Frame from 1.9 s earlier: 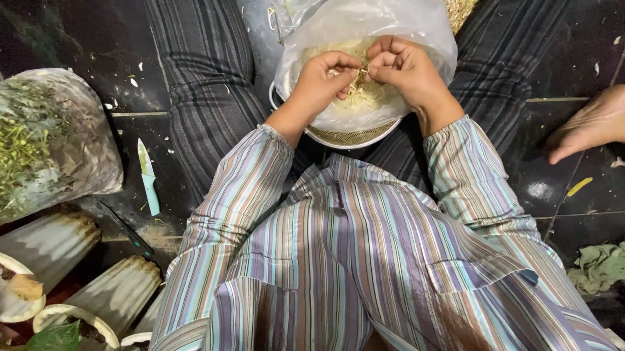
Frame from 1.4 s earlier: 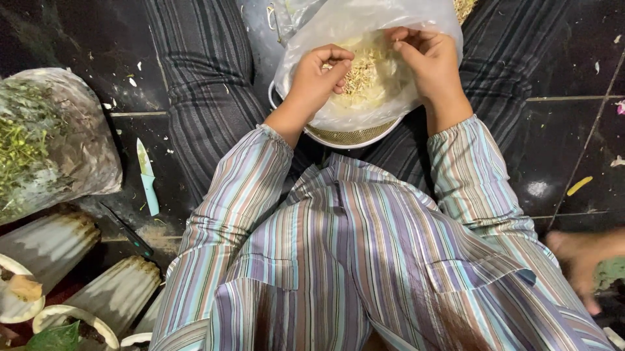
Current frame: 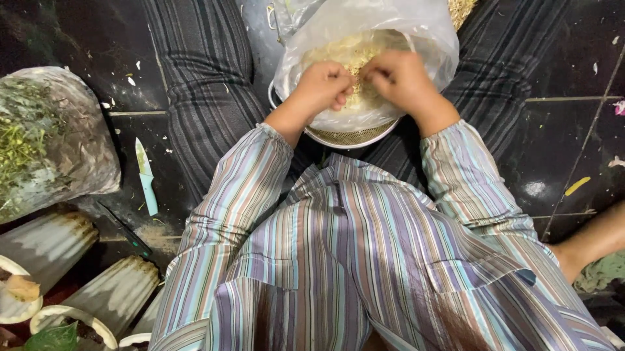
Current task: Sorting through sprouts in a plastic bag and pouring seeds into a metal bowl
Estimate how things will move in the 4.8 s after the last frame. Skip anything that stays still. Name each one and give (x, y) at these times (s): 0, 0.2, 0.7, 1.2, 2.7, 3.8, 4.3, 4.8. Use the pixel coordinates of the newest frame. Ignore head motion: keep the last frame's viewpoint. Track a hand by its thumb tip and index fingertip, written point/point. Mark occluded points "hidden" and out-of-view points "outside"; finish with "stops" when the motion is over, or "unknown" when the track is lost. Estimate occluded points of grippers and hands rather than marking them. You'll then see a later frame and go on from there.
left hand: (349, 81)/(353, 85) (338, 59)/(344, 55) (352, 65)/(355, 67) (340, 50)/(344, 51) (337, 43)/(350, 49) (327, 52)/(333, 35) (304, 27)/(344, 35) (299, 27)/(336, 36)
right hand: (372, 72)/(360, 75) (384, 52)/(375, 41) (389, 51)/(380, 45) (367, 61)/(365, 62) (369, 62)/(368, 61) (358, 61)/(358, 57) (371, 54)/(371, 50) (376, 50)/(370, 45)

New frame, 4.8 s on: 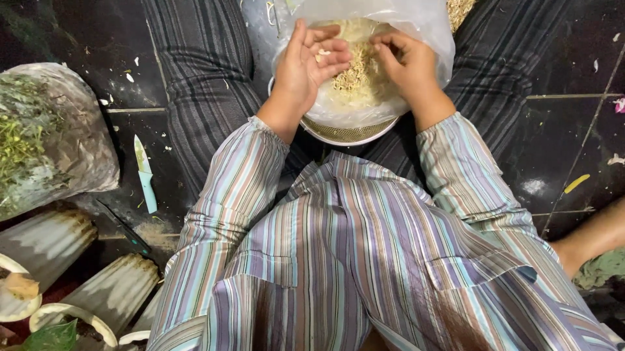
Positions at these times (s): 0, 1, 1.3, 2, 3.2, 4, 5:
small handful of picked sprouts: (321, 55) (320, 52) (321, 54) hidden (335, 71) (325, 64) (338, 81)
left hand: (299, 21)/(337, 31) (304, 23)/(338, 27) (308, 24)/(338, 28) (338, 50)/(342, 43) (330, 34)/(358, 54) (325, 35)/(342, 43) (354, 61)/(357, 65)
right hand: (377, 46)/(371, 41) (372, 58)/(373, 55) (377, 64)/(379, 56) (379, 56)/(373, 49) (359, 63)/(355, 55) (385, 63)/(386, 61) (368, 69)/(372, 64)

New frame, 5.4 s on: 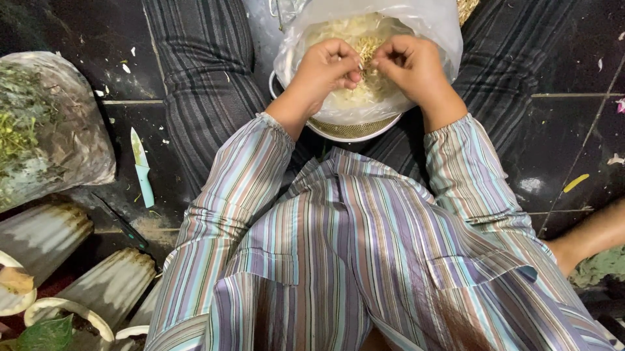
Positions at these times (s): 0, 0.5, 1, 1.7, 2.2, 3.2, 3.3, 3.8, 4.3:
left hand: (360, 61)/(357, 61) (339, 40)/(338, 38) (344, 39)/(335, 31) (345, 41)/(338, 34) (343, 46)/(351, 22) (333, 27)/(342, 25) stops
right hand: (373, 63)/(377, 61) (400, 49)/(396, 40) (406, 37)/(396, 34) (395, 57)/(385, 55) (381, 62)/(379, 58) (395, 56)/(386, 46) (376, 69)/(355, 64) (374, 84)/(358, 83) (387, 73)/(371, 66)

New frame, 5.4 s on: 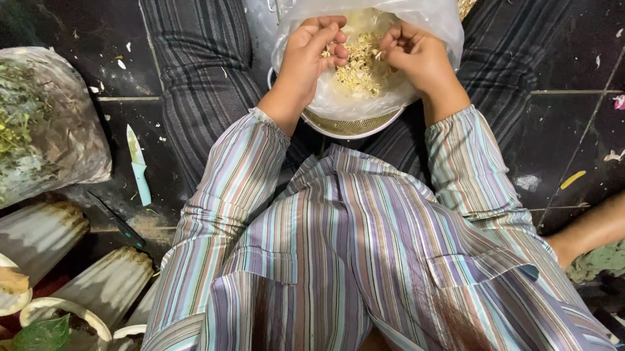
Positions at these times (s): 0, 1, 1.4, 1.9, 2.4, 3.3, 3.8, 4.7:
small handful of picked sprouts: (327, 51) (338, 58) (339, 61) (337, 57) (336, 59) (327, 50) (326, 49) (330, 54)
left hand: (336, 26)/(343, 21) (364, 60)/(364, 55) (365, 65)/(362, 63) (362, 57)/(358, 58) (361, 56)/(358, 61) (336, 30)/(342, 18) (335, 27)/(342, 16) (336, 40)/(347, 33)
right hand: (387, 54)/(384, 47) (374, 55)/(376, 42) (367, 57)/(369, 49) (366, 62)/(368, 46) (369, 50)/(372, 39) (357, 78)/(340, 70) (371, 85)/(363, 81) (371, 68)/(371, 66)

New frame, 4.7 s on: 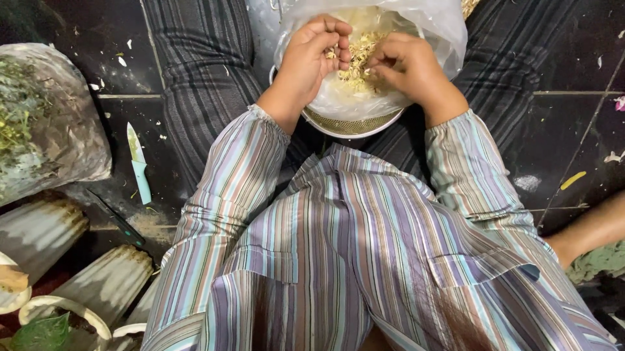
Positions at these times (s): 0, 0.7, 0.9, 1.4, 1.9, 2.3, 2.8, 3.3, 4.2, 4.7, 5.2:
small handful of picked sprouts: (331, 53) (329, 52) (323, 45) (325, 50) (332, 57) (334, 61) (326, 55) (326, 57) (345, 66) (335, 61) (338, 62)
left hand: (337, 38)/(348, 32) (341, 29)/(341, 37) (331, 22)/(335, 29) (335, 26)/(338, 32) (343, 35)/(350, 39) (346, 42)/(351, 38) (336, 31)/(341, 25) (336, 33)/(341, 27) (357, 47)/(362, 53) (345, 40)/(352, 41) (349, 41)/(355, 45)
right hand: (373, 66)/(372, 65) (378, 57)/(374, 54) (386, 51)/(385, 48) (371, 42)/(367, 37) (371, 42)/(372, 36) (378, 42)/(372, 37) (393, 60)/(384, 53) (383, 54)/(380, 47) (374, 52)/(372, 42) (380, 65)/(381, 58) (386, 51)/(387, 52)

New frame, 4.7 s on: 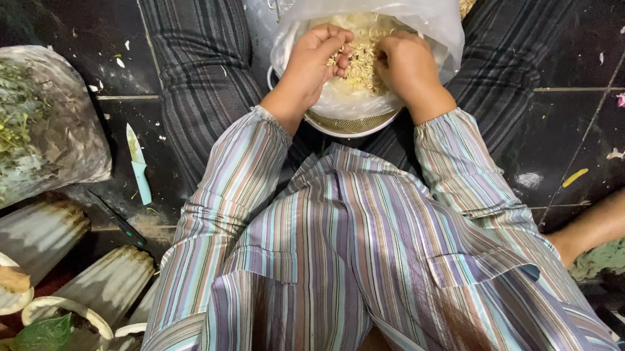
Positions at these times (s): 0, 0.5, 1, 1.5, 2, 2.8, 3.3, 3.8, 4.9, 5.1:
translucent white plastic bag of sprouts: (367, 49) (367, 49) (367, 49) (367, 49) (367, 49) (367, 49) (353, 43) (506, 43) (327, 68) (337, 64)
small handful of picked sprouts: (334, 59) (337, 61) (345, 67) (331, 54) (333, 55) (333, 88) (289, 80) (281, 90) hidden hidden
left hand: (343, 38)/(350, 39) (347, 39)/(354, 43) (356, 44)/(359, 53) (340, 33)/(344, 38) (343, 33)/(347, 39) (338, 66)/(345, 69) (288, 56)/(296, 58) (278, 66)/(286, 71) (286, 84)/(267, 70) (291, 96)/(276, 71)
right hand: (380, 63)/(380, 56) (385, 49)/(386, 50) (372, 55)/(364, 47) (383, 60)/(381, 58) (366, 74)/(368, 68) (362, 93)/(361, 82) (413, 46)/(425, 13) (601, 71)/(594, 71) (385, 142)/(415, 94) (405, 126)/(448, 76)

